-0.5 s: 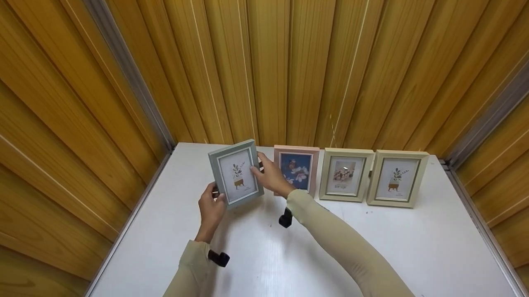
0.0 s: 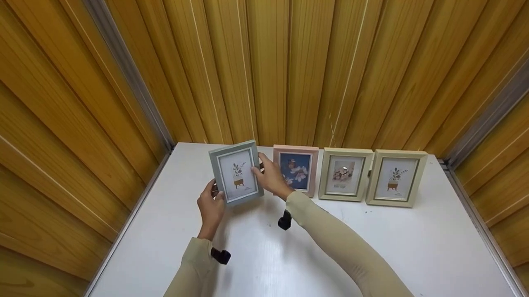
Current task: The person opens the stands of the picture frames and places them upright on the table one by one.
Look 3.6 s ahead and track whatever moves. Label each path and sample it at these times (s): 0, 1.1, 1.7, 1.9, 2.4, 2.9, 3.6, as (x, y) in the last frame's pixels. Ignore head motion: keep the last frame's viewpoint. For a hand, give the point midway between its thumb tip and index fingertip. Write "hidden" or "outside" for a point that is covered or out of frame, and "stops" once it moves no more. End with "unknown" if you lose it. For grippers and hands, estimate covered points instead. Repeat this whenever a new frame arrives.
blue-gray picture frame: (236, 174) (239, 170) (244, 168) stops
left hand: (223, 188) (226, 173) (232, 168) stops
right hand: (257, 162) (261, 168) (263, 167) (264, 168) (264, 169) (264, 169) (266, 173)

